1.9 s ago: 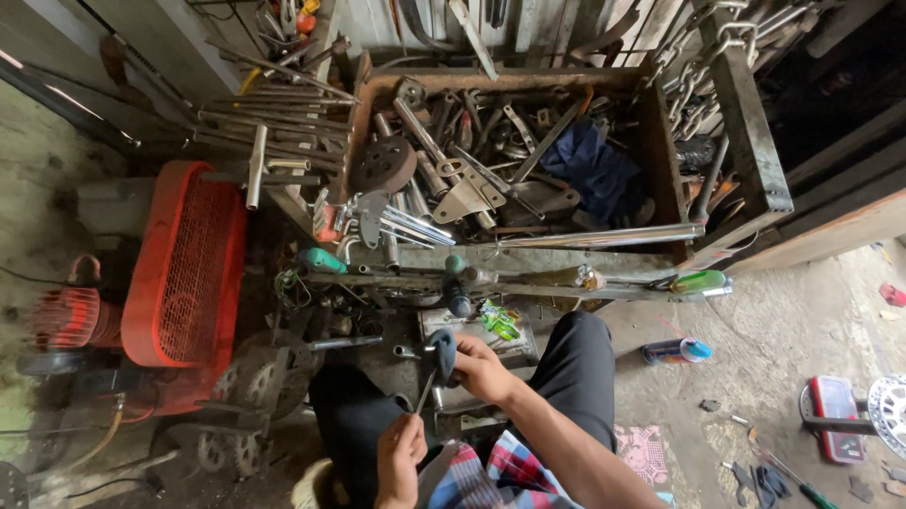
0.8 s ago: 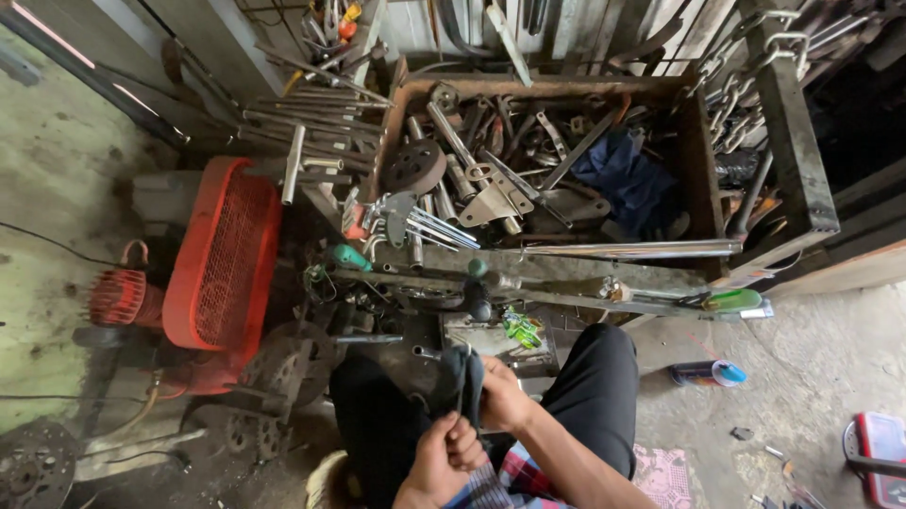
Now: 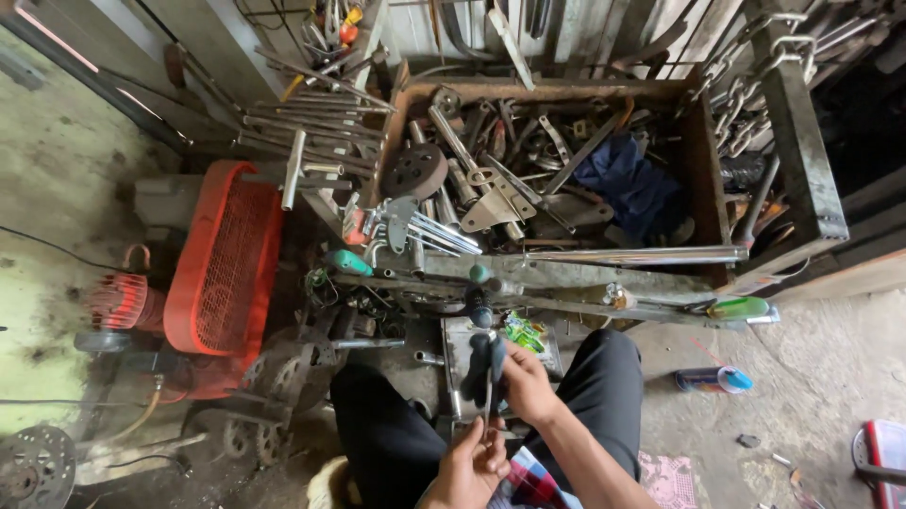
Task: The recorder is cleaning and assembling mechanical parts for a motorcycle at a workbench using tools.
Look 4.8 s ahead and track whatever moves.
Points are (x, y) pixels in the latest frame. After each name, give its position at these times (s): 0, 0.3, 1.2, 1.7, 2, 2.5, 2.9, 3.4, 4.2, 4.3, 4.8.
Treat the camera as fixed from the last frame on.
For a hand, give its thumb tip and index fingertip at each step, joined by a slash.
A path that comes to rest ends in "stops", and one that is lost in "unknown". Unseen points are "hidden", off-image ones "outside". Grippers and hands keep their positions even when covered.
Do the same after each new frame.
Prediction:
silver L-shaped hex key: (488, 396) (490, 398) (485, 400) (443, 368) (446, 394) (403, 406) (408, 410) (413, 416) (403, 415) (406, 415) (419, 404)
dark grey rag: (483, 368) (484, 371) (478, 356) (436, 386) (428, 363) (414, 395) (417, 418) (416, 427) (426, 405) (428, 403) (430, 414)
left hand: (477, 418)/(494, 425) (484, 432)/(496, 436) (478, 425)/(489, 429) (447, 414)/(453, 424) (445, 416)/(458, 420) (402, 426)/(393, 405) (419, 450)/(410, 434) (417, 404)/(407, 403) (387, 394)/(383, 414) (391, 394)/(389, 413) (414, 392)/(420, 386)
right hand: (492, 352)/(476, 356) (496, 365)/(481, 370) (487, 352)/(473, 355) (443, 378)/(432, 389) (432, 359)/(421, 365) (419, 391)/(418, 399) (419, 422)/(420, 429) (421, 429)/(423, 423) (440, 415)/(442, 408) stops

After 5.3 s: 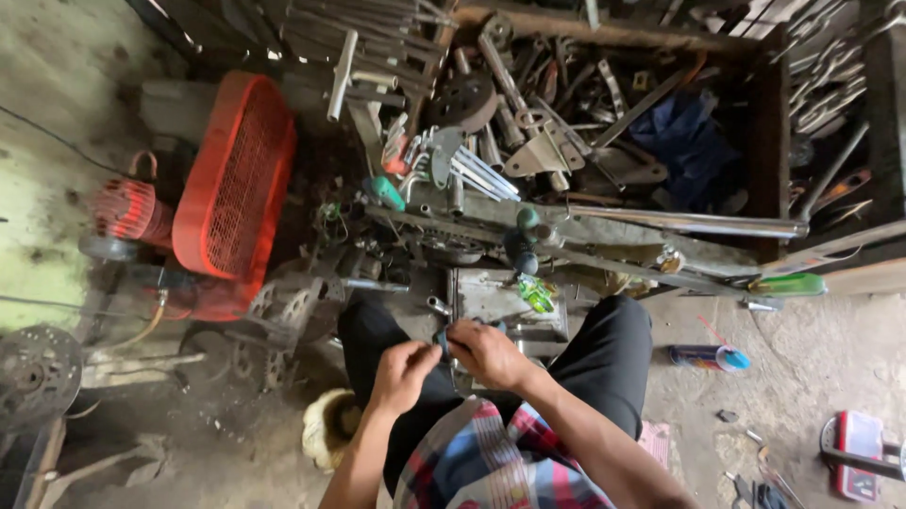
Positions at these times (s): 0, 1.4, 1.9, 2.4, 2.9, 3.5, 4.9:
silver L-shaped hex key: hidden (399, 322) (419, 325) (426, 322) (432, 326) (442, 323) (409, 324)
dark grey rag: (443, 342) (474, 329) (470, 340) (479, 347) (483, 342) (496, 355) (484, 345)
left hand: (437, 350)/(436, 359) (404, 322)/(417, 321) (420, 326)/(433, 326) (444, 325)/(452, 325) (450, 327)/(456, 325) (461, 330)/(464, 327) (447, 332)/(452, 324)
right hand: (449, 353)/(450, 346) (480, 323)/(473, 335) (474, 336)/(466, 337) (491, 337)/(477, 337) (491, 332)/(482, 333) (500, 344)/(487, 346) (495, 333)/(499, 341)

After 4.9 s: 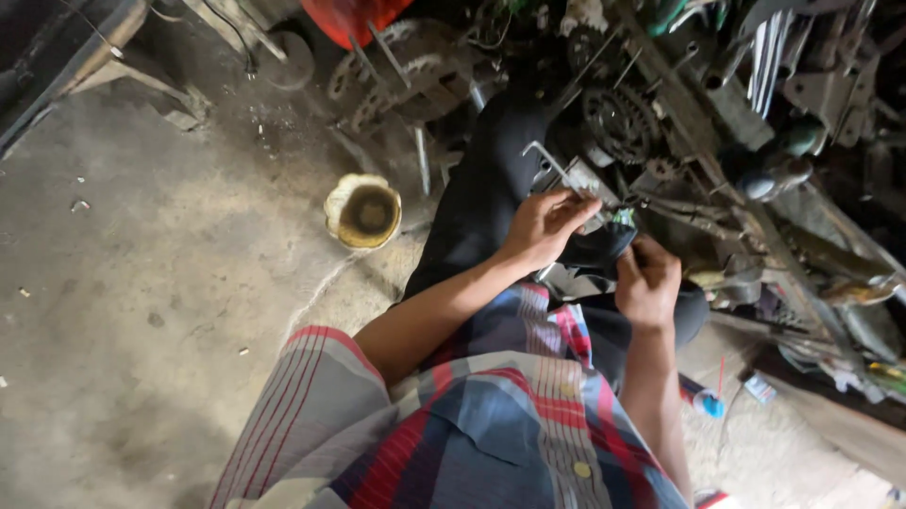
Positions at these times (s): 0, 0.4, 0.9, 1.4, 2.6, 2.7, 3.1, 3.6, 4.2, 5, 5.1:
silver L-shaped hex key: (559, 171) (530, 168) (539, 174) (553, 171) (576, 156) (582, 151) (627, 227) (599, 201) (588, 191) (572, 177) (572, 164)
dark grey rag: (600, 246) (579, 244) (574, 240) (579, 243) (581, 223) (569, 224) (595, 212) (587, 223) (599, 210) (601, 197) (605, 197)
left hand: (594, 208)/(598, 204) (565, 206)/(571, 200) (543, 192)/(552, 191) (565, 201)/(573, 198) (570, 108)/(573, 86) (557, 110)/(562, 96) (618, 178)/(620, 168) (625, 200)/(623, 192) (620, 210)/(619, 197) (568, 143)/(565, 157) (559, 115)/(558, 131)
right hand: (623, 245)/(617, 254) (601, 247)/(601, 256) (588, 241)/(588, 247) (586, 250)/(585, 248) (582, 221)/(569, 220) (576, 221)/(562, 213) (602, 198)/(582, 202) (603, 209)/(581, 197) (604, 202)/(583, 208) (606, 202)/(596, 202) (610, 200)/(598, 201)

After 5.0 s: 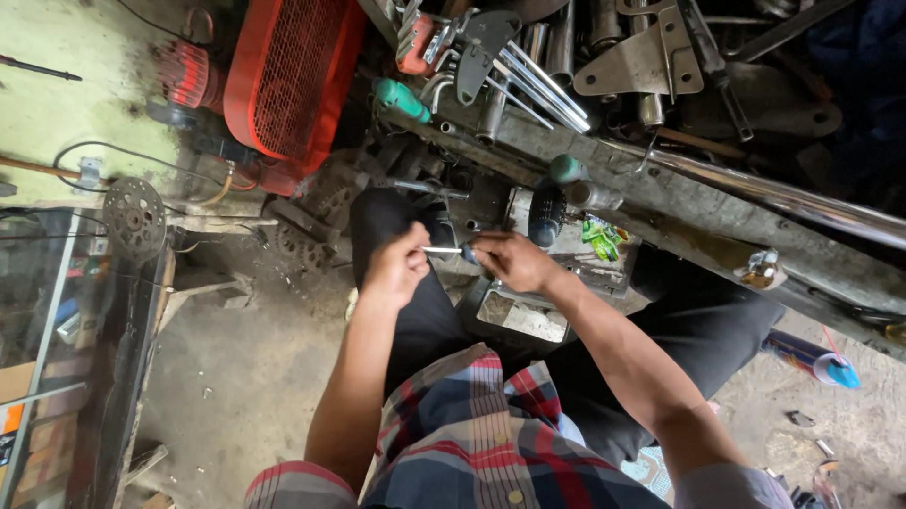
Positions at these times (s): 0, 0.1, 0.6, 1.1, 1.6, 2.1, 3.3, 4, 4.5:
silver L-shaped hex key: (440, 250) (429, 243) (424, 230) (414, 224) (433, 224) (433, 225) (451, 229) (480, 255) (488, 259)
dark grey rag: (471, 254) (474, 253) (475, 258) (492, 252) (502, 252) (492, 257) (492, 265) (491, 262) (488, 280)
left hand: (419, 229)/(424, 239) (392, 216)/(399, 227) (438, 233)/(444, 224) (410, 218)/(415, 212) (437, 220)/(441, 211) (445, 226)/(446, 215) (438, 222)/(429, 218) (474, 253)/(474, 243) (490, 260)/(488, 247)
right hand: (474, 259)/(474, 259) (475, 256)/(476, 257) (477, 254)/(473, 257) (491, 239)/(489, 254) (497, 230)/(492, 237) (496, 240)/(490, 234) (490, 260)/(479, 251) (495, 251)/(489, 242) (489, 264)/(485, 253)

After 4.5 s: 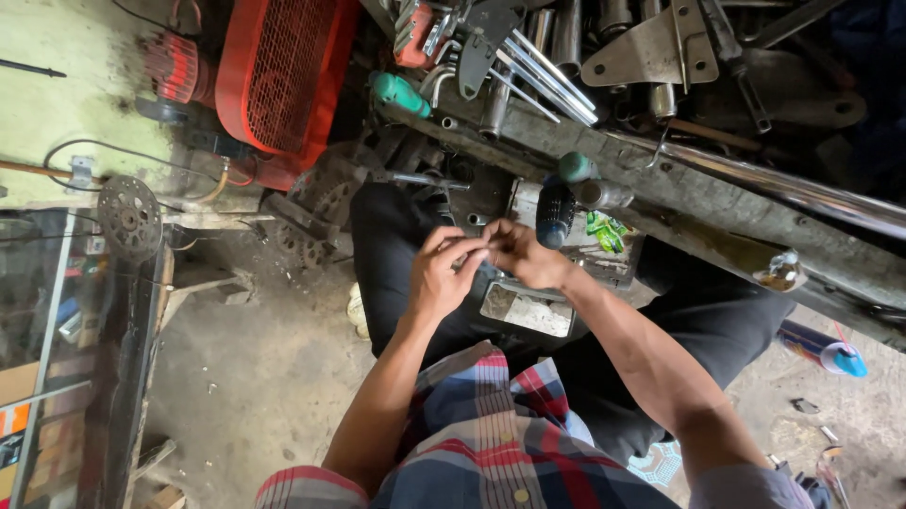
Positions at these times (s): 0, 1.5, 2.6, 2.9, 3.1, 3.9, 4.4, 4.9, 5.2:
silver L-shaped hex key: (486, 250) hidden (468, 260) (477, 260) (476, 257) (473, 243) (472, 234) (470, 227) (463, 226)
dark grey rag: (486, 271) (485, 253) (480, 274) (482, 274) (473, 288) (479, 282) (489, 277) (492, 278) (486, 283)
left hand: (487, 252)/(484, 238) (473, 247)/(472, 257) (458, 236)/(456, 247) (466, 237)/(466, 242) (483, 245)/(480, 248) (481, 249)/(482, 267) (439, 223)/(456, 232) (463, 225)/(472, 221) (455, 218)/(465, 217)
right hand: (486, 255)/(482, 244) (489, 247)/(485, 233) (488, 275)/(486, 263) (492, 279)/(495, 270) (475, 279)/(478, 266) (483, 266)/(483, 255) (501, 260)/(505, 260) (500, 265)/(503, 278) (498, 273)/(498, 281)

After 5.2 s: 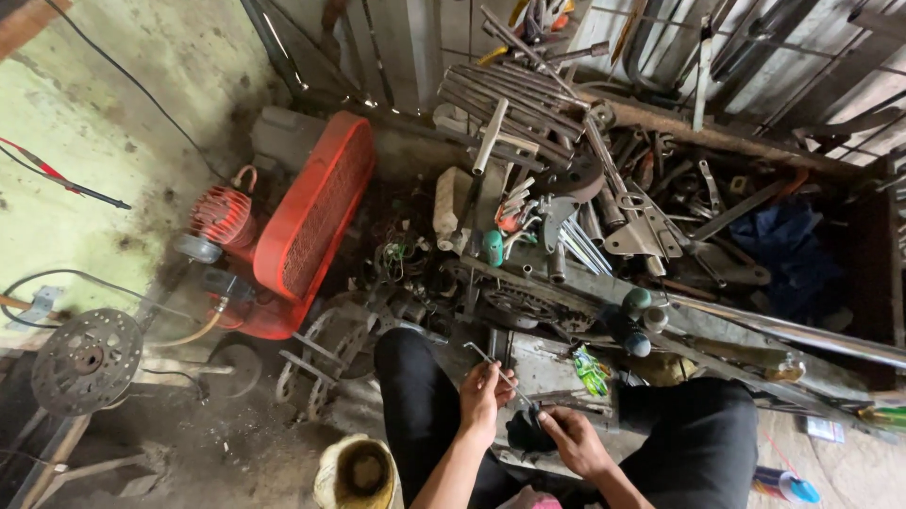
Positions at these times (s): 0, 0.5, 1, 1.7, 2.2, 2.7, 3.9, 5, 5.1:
silver L-shaped hex key: (500, 373) (503, 389) (491, 378) (522, 389) (532, 397) (516, 373) (520, 393) hidden hidden
dark grey rag: (528, 430) (536, 436) (541, 440) (540, 434) (542, 434) (545, 420) (551, 426) (551, 465) (558, 477)
left hand: (494, 365)/(500, 365) (499, 379)/(506, 381) (485, 373)/(493, 370) (520, 384)/(526, 379) (540, 399)/(546, 397) (515, 385)/(522, 386) (545, 405)/(537, 398) (559, 427)/(560, 415) (576, 436)/(578, 423)
right hand: (541, 417)/(538, 427) (542, 437)/(543, 434) (550, 428)/(542, 431) (559, 407)/(548, 414) (556, 411)/(545, 416) (570, 403)/(557, 406) (586, 391)/(562, 398) (548, 456)/(535, 453) (543, 457)/(529, 454)

